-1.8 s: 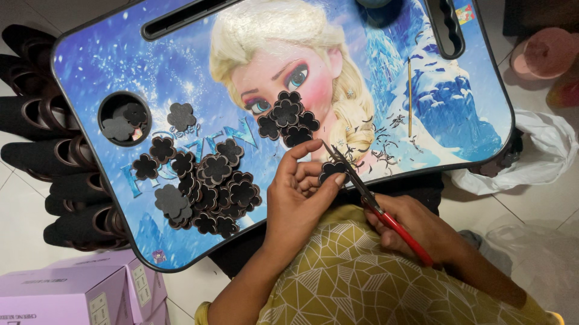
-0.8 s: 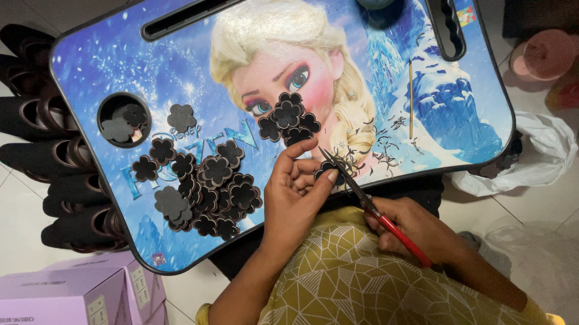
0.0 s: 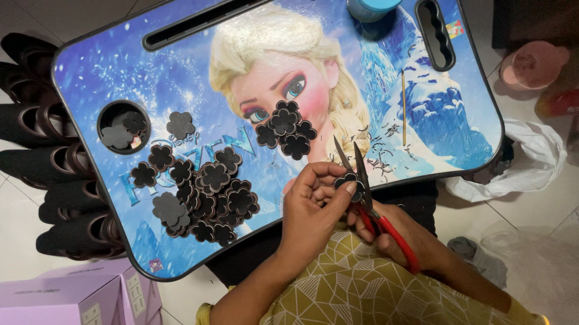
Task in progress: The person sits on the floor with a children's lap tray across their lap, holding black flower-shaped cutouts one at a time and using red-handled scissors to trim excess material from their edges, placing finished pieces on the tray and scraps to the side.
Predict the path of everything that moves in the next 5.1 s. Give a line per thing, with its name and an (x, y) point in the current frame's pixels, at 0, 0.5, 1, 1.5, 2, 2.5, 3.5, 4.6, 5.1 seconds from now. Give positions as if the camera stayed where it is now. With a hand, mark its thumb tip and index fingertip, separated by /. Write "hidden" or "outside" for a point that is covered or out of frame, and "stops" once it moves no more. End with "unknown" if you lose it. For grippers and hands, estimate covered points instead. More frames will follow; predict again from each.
black flower-shaped cutout: (349, 188) (345, 185) (344, 188) (344, 188) (337, 185) (329, 183) (337, 190) (331, 182) (327, 181)
left hand: (350, 187)/(344, 174) (346, 186)/(340, 172) (347, 189)/(339, 167) (348, 189)/(340, 167) (342, 187)/(332, 162) (332, 185)/(322, 158) (346, 193)/(326, 155) (336, 187)/(316, 151) (333, 186)/(313, 149)
right hand: (386, 237)/(353, 223) (378, 234)/(363, 226) (381, 241)/(357, 221) (381, 244)/(367, 226) (381, 245)/(374, 231) (382, 248)/(381, 234) (372, 246)/(365, 225) (374, 247)/(366, 228) (374, 247)/(375, 233)

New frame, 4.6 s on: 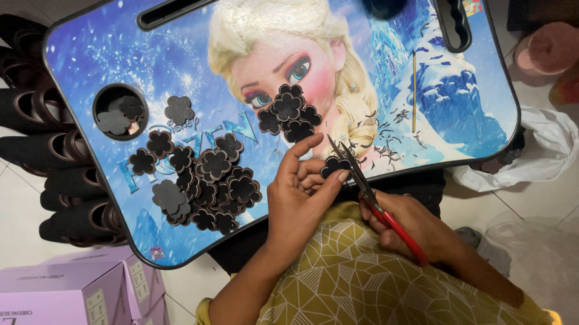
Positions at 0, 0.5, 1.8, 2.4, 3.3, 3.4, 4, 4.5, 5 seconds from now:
red-handled scissors: (370, 197) (370, 198) (366, 190) (349, 206) (361, 214) (362, 213) (363, 215) (361, 216) (362, 210)
black flower-shaped cutout: (337, 170) (333, 168) (304, 124) (323, 154) (333, 166) (333, 166) (329, 168) (323, 172) (338, 175)
left hand: (343, 175)/(321, 137) (339, 174)/(318, 135) (270, 145)/(260, 108) (315, 178)/(293, 137) (334, 191)/(311, 154) (335, 191)/(312, 154) (330, 192)/(310, 151) (323, 194)/(307, 153) (339, 187)/(324, 157)
right hand: (382, 238)/(373, 218) (382, 238)/(382, 223) (367, 222)/(348, 211) (353, 250)/(332, 216) (367, 260)/(354, 232) (364, 257)/(358, 233) (367, 260)/(369, 236) (370, 260)/(374, 239) (374, 256)/(346, 225)

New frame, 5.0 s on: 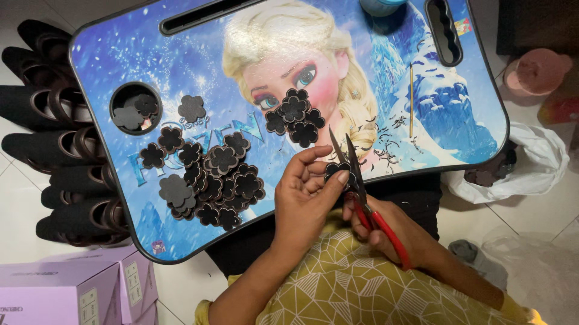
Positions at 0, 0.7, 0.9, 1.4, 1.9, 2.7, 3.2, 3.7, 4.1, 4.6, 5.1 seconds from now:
red-handled scissors: (363, 199) (363, 195) (362, 195) (355, 196) (323, 207) (318, 208) (345, 209) (358, 209) (360, 209) (355, 213) (354, 214)
black flower-shaped cutout: (339, 175) (344, 176) (344, 177) (282, 124) stops
black flower-shaped cutout: (247, 186) (247, 186) (247, 186) (247, 186) (247, 186) (253, 186) (322, 185) (336, 185) (337, 186) (331, 186) (330, 187)
left hand: (343, 176)/(329, 149) (350, 178)/(342, 162) (346, 178)/(339, 162) (264, 132)/(229, 100) (223, 201)/(204, 181) (232, 205)/(224, 193) (312, 192)/(307, 184) (333, 193)/(323, 176) (336, 197)/(325, 177) (331, 194)/(324, 178) (329, 193)/(323, 179)
right hand: (374, 236)/(347, 217) (377, 229)/(349, 215) (373, 230)/(349, 217) (363, 230)/(342, 218) (325, 240)/(319, 227) (320, 239)/(317, 228) (350, 242)/(333, 223) (368, 245)/(341, 217) (371, 248)/(343, 218) (366, 253)/(340, 221) (368, 249)/(345, 229)

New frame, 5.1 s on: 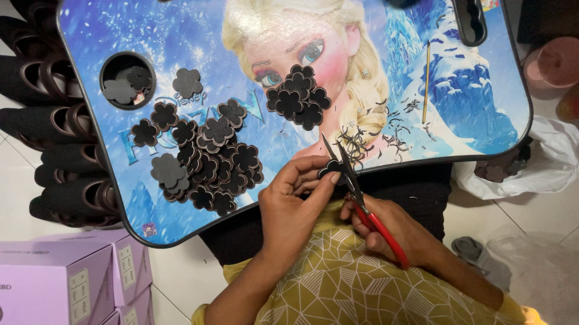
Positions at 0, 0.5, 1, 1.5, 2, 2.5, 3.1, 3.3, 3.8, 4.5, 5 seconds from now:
black flower-shaped cutout: (333, 173) (329, 172) (343, 177) (347, 176) (344, 175) (340, 179) (341, 181) (342, 181) (336, 180) (326, 176) (337, 183)
left hand: (333, 177)/(327, 161) (330, 176)/(323, 157) (347, 181)/(339, 165) (353, 180)/(345, 166) (349, 176)/(343, 162) (344, 179)/(342, 162) (345, 183)/(340, 163) (346, 182)/(338, 161) (340, 180)/(331, 155) (330, 177)/(322, 152) (341, 186)/(328, 152)
right hand: (374, 239)/(347, 218) (371, 241)/(359, 223) (379, 232)/(340, 207) (383, 233)/(342, 205) (378, 230)/(356, 217) (379, 236)/(347, 206) (376, 238)/(349, 210) (380, 236)/(352, 216) (378, 236)/(360, 224) (377, 238)/(372, 231) (377, 240)/(349, 214)

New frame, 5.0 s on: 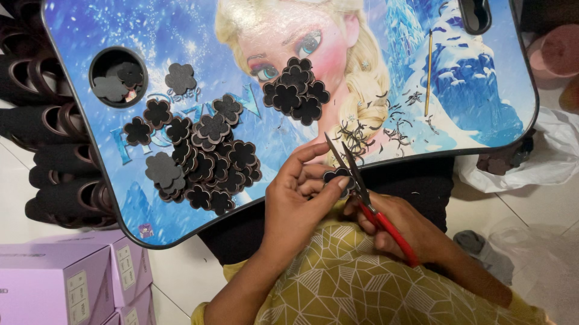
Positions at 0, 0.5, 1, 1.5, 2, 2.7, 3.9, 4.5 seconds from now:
right hand: (381, 239)/(350, 212) (380, 243)/(357, 214) (380, 242)/(360, 218) (381, 245)/(367, 222) (378, 244)/(373, 223) (381, 244)/(380, 229) (374, 247)/(344, 210) (372, 244)/(355, 216)

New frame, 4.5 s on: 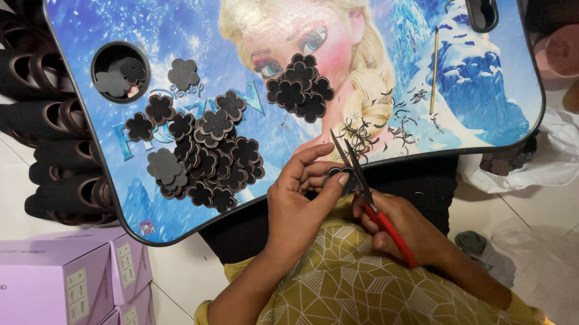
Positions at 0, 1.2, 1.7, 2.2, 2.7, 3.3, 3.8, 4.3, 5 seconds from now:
red-handled scissors: (367, 196) (363, 198) (362, 199) (365, 203) (370, 189) (362, 194) (366, 193) (366, 199) (377, 189)
black flower-shaped cutout: (340, 181) (323, 173) (326, 176) (324, 180) (311, 158) (335, 176) (340, 175) (332, 178) (315, 163)
left hand: (343, 179)/(331, 147) (328, 176)/(314, 134) (333, 180)/(313, 138) (330, 185)/(311, 139) (314, 159)/(309, 136) (338, 174)/(327, 145) (342, 172)/(331, 144) (338, 178)/(321, 134) (318, 166)/(303, 123)
right hand: (378, 241)/(359, 214) (373, 244)/(353, 216) (366, 245)/(362, 219) (372, 245)/(377, 225) (369, 231)/(360, 210) (370, 245)/(346, 203) (374, 238)/(359, 215) (375, 244)/(371, 222) (392, 232)/(368, 216)

